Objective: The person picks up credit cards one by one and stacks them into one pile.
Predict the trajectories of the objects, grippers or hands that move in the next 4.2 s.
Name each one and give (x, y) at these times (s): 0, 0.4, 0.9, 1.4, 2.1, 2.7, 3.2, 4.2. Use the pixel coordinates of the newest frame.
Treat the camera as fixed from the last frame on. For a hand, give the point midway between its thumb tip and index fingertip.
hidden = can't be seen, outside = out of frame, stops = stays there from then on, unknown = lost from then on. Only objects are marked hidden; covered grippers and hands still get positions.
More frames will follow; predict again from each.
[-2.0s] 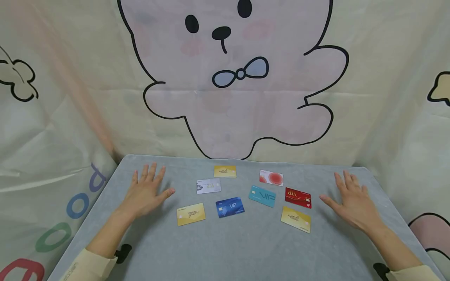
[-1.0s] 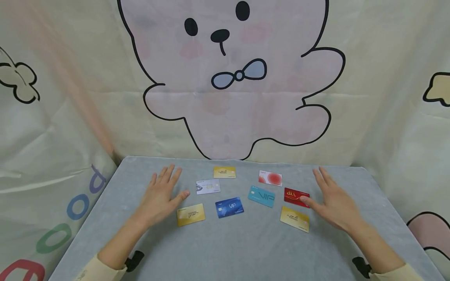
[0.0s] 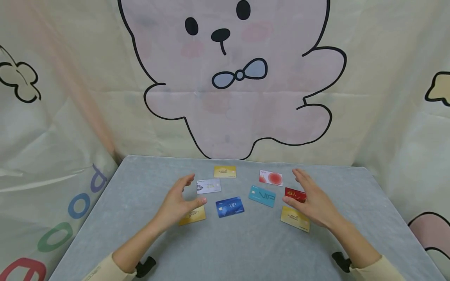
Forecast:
left hand: (203, 188) (208, 192) (215, 198) (218, 203) (221, 207) (223, 211) stops
right hand: (292, 185) (285, 186) (272, 188) (260, 192) (250, 197) (243, 202) (242, 204) (241, 206)

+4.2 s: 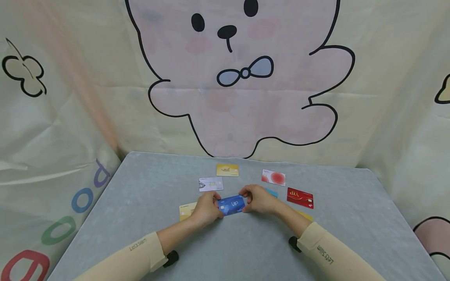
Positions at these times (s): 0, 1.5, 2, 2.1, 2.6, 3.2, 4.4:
dark blue VIP card: (231, 205) (233, 207) (235, 210) (235, 210) (238, 216) (242, 225) (245, 244)
left hand: (225, 210) (223, 211) (226, 213) (226, 214) (229, 218) (233, 228) (235, 245)
right hand: (243, 205) (244, 202) (246, 205) (247, 205) (250, 211) (254, 221) (259, 245)

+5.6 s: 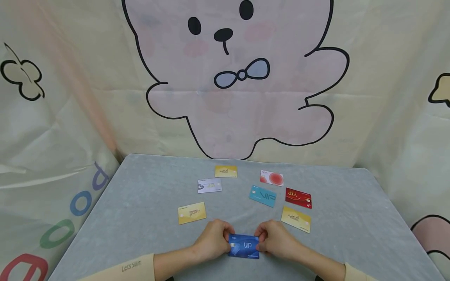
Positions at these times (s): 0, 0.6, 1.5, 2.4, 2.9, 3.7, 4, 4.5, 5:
left hand: (235, 246) (234, 246) (234, 246) (230, 243) (223, 230) (208, 220) (200, 216) (188, 212) (180, 208)
right hand: (258, 248) (259, 248) (259, 247) (258, 236) (254, 225) (246, 219) (241, 216) (230, 210) (222, 206)

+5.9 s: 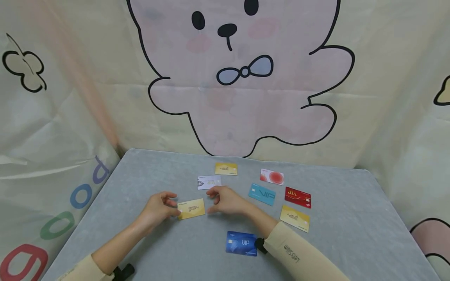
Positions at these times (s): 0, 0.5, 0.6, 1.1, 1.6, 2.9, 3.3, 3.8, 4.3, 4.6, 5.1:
yellow card: (191, 208) (191, 208) (191, 208) (190, 209) (190, 208) (190, 208) (192, 207) (197, 208) (203, 210) (208, 212) (218, 216)
left hand: (181, 206) (181, 210) (181, 211) (182, 211) (182, 212) (182, 209) (184, 207) (190, 208) (196, 210) (200, 210) (209, 214)
right hand: (209, 204) (205, 206) (205, 206) (204, 209) (204, 209) (204, 206) (206, 205) (211, 205) (217, 206) (221, 208) (231, 212)

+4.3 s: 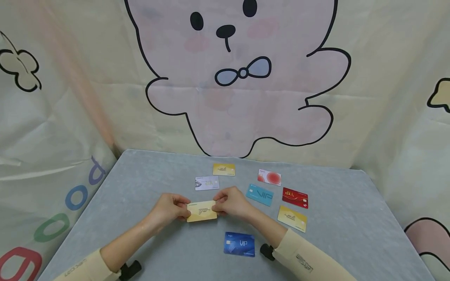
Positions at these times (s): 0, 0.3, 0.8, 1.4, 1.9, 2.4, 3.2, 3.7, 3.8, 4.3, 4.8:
yellow card: (202, 211) (207, 213) (216, 216) (225, 220) (231, 226) (237, 235) (239, 240) stops
left hand: (194, 211) (198, 211) (207, 214) (217, 218) (223, 224) (230, 233) (230, 239) stops
right hand: (215, 206) (219, 209) (229, 213) (238, 218) (244, 224) (251, 233) (253, 239) (254, 241) stops

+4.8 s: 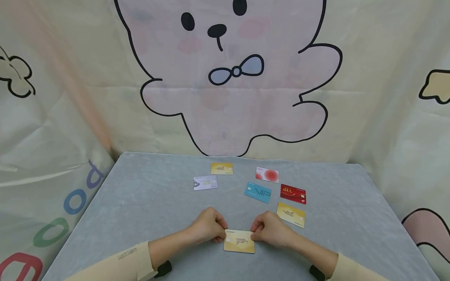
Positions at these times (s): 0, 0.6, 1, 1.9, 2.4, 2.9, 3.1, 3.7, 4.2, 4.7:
left hand: (229, 237) (232, 222) (244, 216) (268, 204) (274, 201) (281, 203) (282, 205) (285, 209) stops
right hand: (254, 239) (264, 232) (277, 226) (300, 217) (307, 213) (309, 213) (308, 216) (306, 219) stops

